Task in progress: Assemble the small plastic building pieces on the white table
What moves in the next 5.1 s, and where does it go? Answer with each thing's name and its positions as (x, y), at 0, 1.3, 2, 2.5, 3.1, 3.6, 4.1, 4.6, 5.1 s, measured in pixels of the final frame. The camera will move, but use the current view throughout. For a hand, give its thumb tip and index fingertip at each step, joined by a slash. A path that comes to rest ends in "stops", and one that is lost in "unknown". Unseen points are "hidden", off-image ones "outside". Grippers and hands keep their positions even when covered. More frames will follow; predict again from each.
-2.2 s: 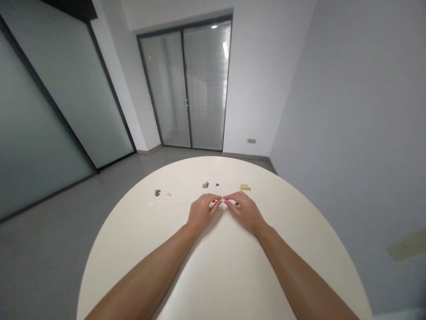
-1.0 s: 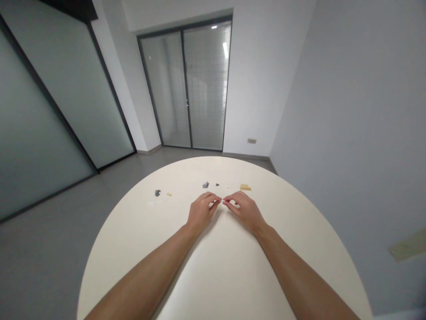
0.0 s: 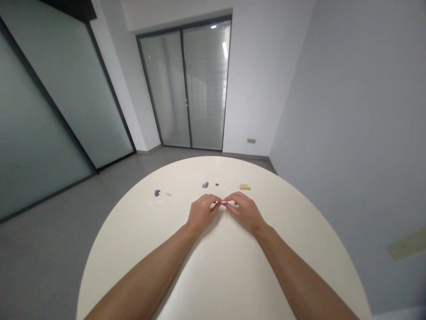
small white plastic building piece: (222, 202) (223, 202) (222, 200) (222, 200) (223, 199) (223, 199) (223, 201) (232, 199) (235, 191)
right hand: (225, 204)/(223, 203) (225, 204)/(224, 204) (227, 202)/(227, 202) (228, 202)/(227, 201) (229, 202)/(225, 200) (227, 203)/(224, 200) (228, 201)/(227, 201) (234, 199)/(234, 200) (235, 197)/(234, 197)

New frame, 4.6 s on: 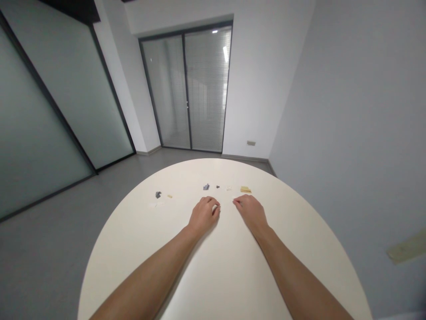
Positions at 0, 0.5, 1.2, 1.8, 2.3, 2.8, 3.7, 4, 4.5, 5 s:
small white plastic building piece: (233, 201) (236, 193) (234, 187) stops
small white plastic building piece: hidden hidden hidden hidden hidden hidden (210, 196) (205, 196) (209, 200) (221, 203)
left hand: (218, 207)/(220, 206) (217, 208)/(220, 207) (217, 207)/(220, 207) (217, 208)/(220, 207) (216, 207)/(218, 205) (198, 201)/(187, 193) (209, 205)/(210, 192) (201, 206)/(204, 193) (204, 205)/(209, 199) (216, 207)/(222, 200)
right hand: (235, 201)/(235, 203) (235, 199)/(235, 199) (235, 196)/(233, 194) (235, 196)/(233, 190) (231, 199)/(231, 197) (232, 205)/(231, 198) (232, 205)/(231, 199) (232, 206)/(231, 200) (232, 206)/(231, 199) (227, 207)/(224, 204)

